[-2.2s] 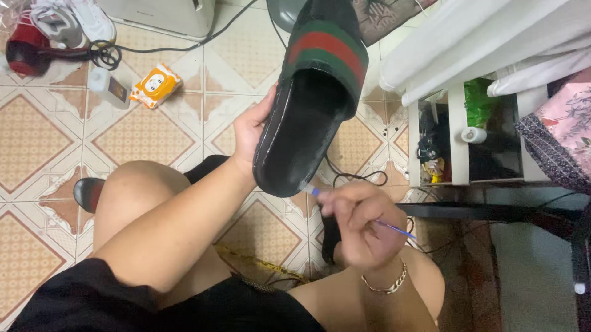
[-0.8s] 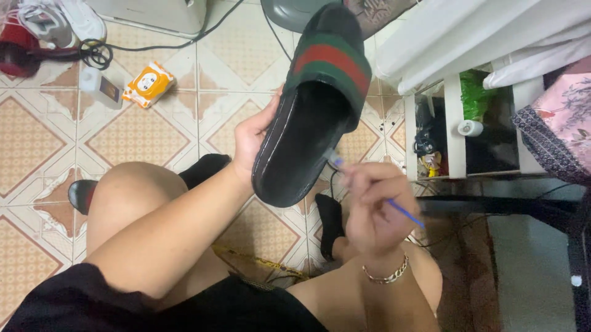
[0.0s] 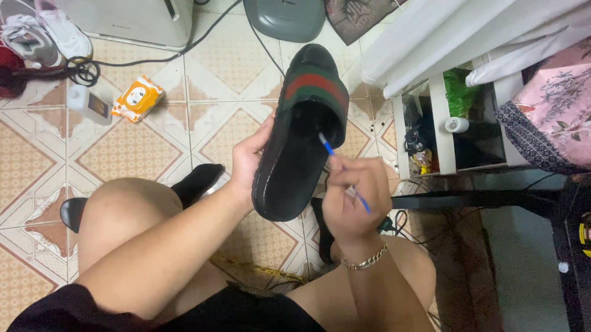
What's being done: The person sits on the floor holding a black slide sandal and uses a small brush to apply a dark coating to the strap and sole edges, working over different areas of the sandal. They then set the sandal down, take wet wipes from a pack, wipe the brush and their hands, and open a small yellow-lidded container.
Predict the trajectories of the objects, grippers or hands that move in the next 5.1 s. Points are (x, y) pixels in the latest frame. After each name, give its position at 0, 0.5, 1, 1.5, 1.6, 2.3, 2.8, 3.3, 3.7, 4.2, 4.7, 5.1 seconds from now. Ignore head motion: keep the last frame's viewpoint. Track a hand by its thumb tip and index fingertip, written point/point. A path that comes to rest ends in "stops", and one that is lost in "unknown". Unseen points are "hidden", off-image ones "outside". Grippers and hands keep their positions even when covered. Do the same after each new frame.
black slide sandal with green and red strap: (300, 132) (302, 133) (293, 128) (303, 174) (300, 176) (296, 173) (287, 188) (292, 200) (292, 202) (294, 199) stops
small blue-handled paintbrush: (344, 172) (339, 177) (508, 256) outside outside outside (461, 172) (474, 184) (461, 182) (472, 185) (479, 191) (483, 193)
left hand: (270, 119)/(294, 106) (273, 121)/(297, 106) (265, 111)/(295, 115) (296, 157)/(333, 172) (298, 150)/(332, 166) (276, 127)/(308, 146) (266, 142)/(294, 166) (273, 153)/(312, 171) (277, 153)/(319, 168) (276, 152)/(319, 167) (280, 151)/(322, 169) (279, 150)/(326, 165)
right hand: (331, 159)/(337, 178) (324, 166)/(329, 183) (543, 247)/(543, 276) outside outside outside (462, 158)/(481, 173) (472, 169)/(486, 186) (467, 169)/(482, 185) (470, 169)/(484, 186) (478, 172)/(494, 193) (488, 173)/(501, 195)

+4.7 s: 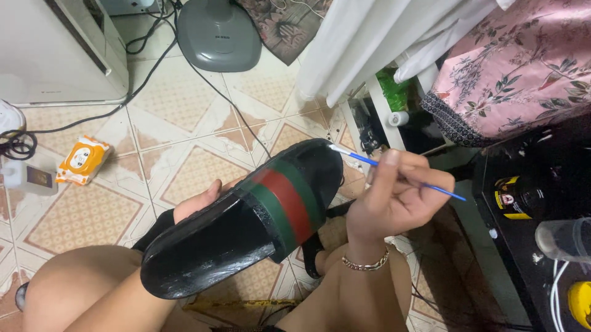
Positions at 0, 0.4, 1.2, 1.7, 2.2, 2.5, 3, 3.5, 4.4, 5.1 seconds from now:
black slide sandal with green and red strap: (245, 219) (242, 218) (239, 211) (241, 215) (241, 213) (242, 214) (241, 212) (239, 210) (235, 204) (232, 203)
small blue-handled paintbrush: (396, 172) (400, 174) (392, 172) (372, 171) (368, 169) (382, 170) (389, 172) (399, 166) (402, 168) (402, 174)
left hand: (217, 178)/(266, 184) (213, 178)/(268, 180) (209, 176)/(256, 180) (212, 178)/(257, 178) (211, 178)/(255, 180) (213, 179)/(255, 179) (210, 177)/(255, 186) (208, 177)/(252, 185) (203, 172)/(245, 181) (200, 171)/(244, 179)
right hand: (391, 156)/(408, 171) (399, 155)/(414, 172) (384, 155)/(402, 168) (369, 154)/(390, 163) (365, 155)/(385, 164) (373, 153)/(391, 163) (383, 153)/(400, 166) (393, 150)/(409, 162) (400, 154)/(415, 166) (394, 156)/(413, 171)

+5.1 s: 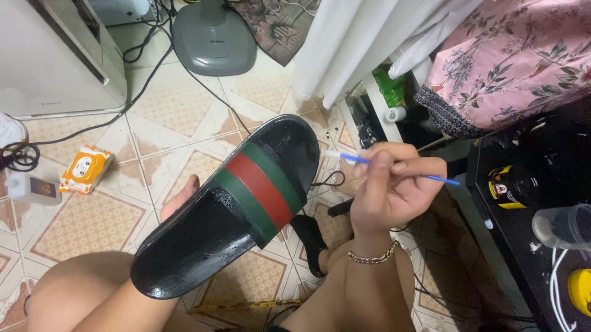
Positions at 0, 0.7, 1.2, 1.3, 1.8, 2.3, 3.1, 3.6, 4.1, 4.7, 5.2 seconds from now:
small blue-handled paintbrush: (391, 168) (381, 172) (368, 169) (371, 175) (369, 175) (364, 181) (366, 179) (370, 176) (367, 167) (365, 162) (371, 158)
left hand: (194, 177)/(238, 182) (193, 176)/(235, 182) (192, 179)/(236, 184) (192, 179)/(236, 184) (192, 184)/(225, 187) (192, 182)/(224, 185) (183, 181)/(220, 185) (183, 178)/(226, 185) (186, 181)/(225, 189) (185, 180)/(223, 188) (187, 178)/(230, 186)
right hand: (381, 150)/(401, 164) (376, 156)/(394, 171) (362, 157)/(382, 168) (360, 158)/(381, 169) (357, 157)/(377, 168) (349, 164)/(371, 173) (351, 161)/(372, 170) (352, 160)/(372, 168) (346, 152)/(373, 157) (347, 148)/(371, 154) (346, 145)/(369, 152)

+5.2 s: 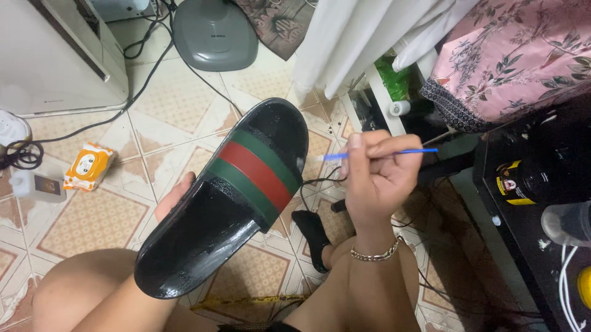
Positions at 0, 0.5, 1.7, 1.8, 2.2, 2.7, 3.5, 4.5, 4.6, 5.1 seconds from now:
black slide sandal with green and red strap: (224, 197) (203, 199) (225, 197) (225, 200) (230, 199) (216, 175) (216, 178) (219, 179) (218, 180) (219, 185)
small blue-handled paintbrush: (376, 153) (513, 220) (375, 149) (351, 147) (346, 142) (248, 212) (220, 209) (219, 210) (218, 209) (234, 185)
left hand: (188, 174)/(231, 182) (501, 198)/(502, 198) (174, 164)/(240, 170) (175, 167)/(239, 171) (183, 167)/(245, 170) (168, 156)/(219, 141) (166, 158)/(217, 145) (168, 157)/(221, 145) (167, 159)/(221, 146) (169, 161)/(215, 140)
right hand: (351, 140)/(375, 147) (484, 167)/(495, 189) (367, 135)/(383, 140) (342, 136)/(357, 138) (336, 131)/(348, 134) (249, 214)/(246, 203) (214, 194)/(209, 188) (217, 193)/(212, 188) (215, 198)/(207, 194) (223, 177)/(222, 169)

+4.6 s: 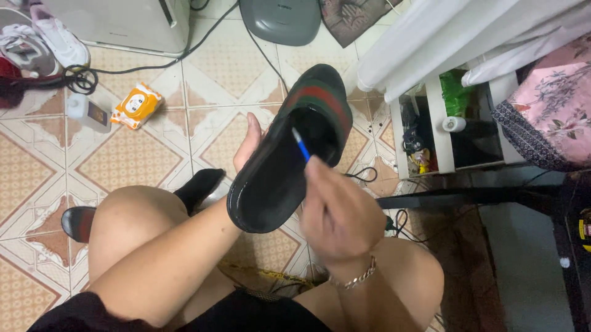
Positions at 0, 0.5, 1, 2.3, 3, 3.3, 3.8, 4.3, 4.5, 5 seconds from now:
small blue-handled paintbrush: (316, 178) (331, 158) (323, 172) (321, 187) (324, 177) (321, 182) (333, 164) (325, 179) (327, 172) (329, 169)
left hand: (249, 115)/(304, 116) (253, 118)/(304, 108) (254, 121)/(302, 111) (247, 118)/(299, 103) (242, 116)/(295, 101) (244, 117)/(295, 99) (249, 118)/(297, 97) (246, 121)/(293, 98) stops
right hand: (312, 166)/(312, 160) (320, 148)/(325, 139) (318, 158)/(319, 151) (320, 169)/(318, 162) (322, 168)/(318, 159) (318, 167)/(315, 161) (327, 159)/(325, 148) (321, 168)/(317, 157) (325, 161)/(321, 148) (323, 164)/(319, 151)

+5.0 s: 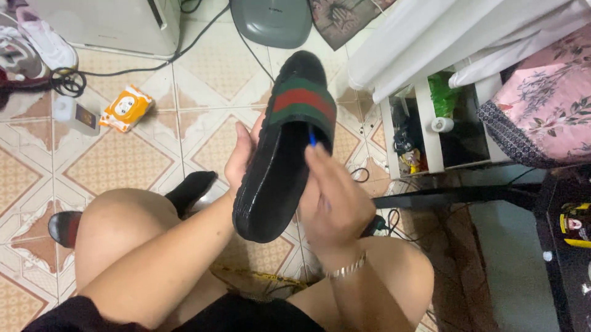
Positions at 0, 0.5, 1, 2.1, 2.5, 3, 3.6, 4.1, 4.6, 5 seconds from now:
black slide sandal with green and red strap: (284, 147) (285, 150) (286, 150) (282, 147) (282, 147) (284, 144) (285, 138) (279, 129) (274, 126) (271, 124)
small blue-handled paintbrush: (320, 169) (318, 179) (324, 165) (316, 186) (313, 197) (323, 173) (328, 195) (325, 214) (314, 235) (329, 206)
left hand: (235, 122)/(283, 102) (240, 124)/(285, 98) (237, 124)/(285, 105) (234, 126)/(278, 99) (232, 126)/(278, 97) (232, 122)/(280, 100) (229, 110)/(293, 110) (220, 104)/(286, 100) (217, 104)/(279, 95) (214, 103)/(276, 97)
right hand: (314, 165)/(310, 151) (316, 164)/(310, 151) (317, 162)/(314, 150) (314, 176)/(311, 163) (312, 187)/(309, 173) (323, 176)/(317, 162) (320, 198)/(320, 195) (313, 219)/(314, 212) (311, 229)/(310, 228) (320, 208)/(319, 209)

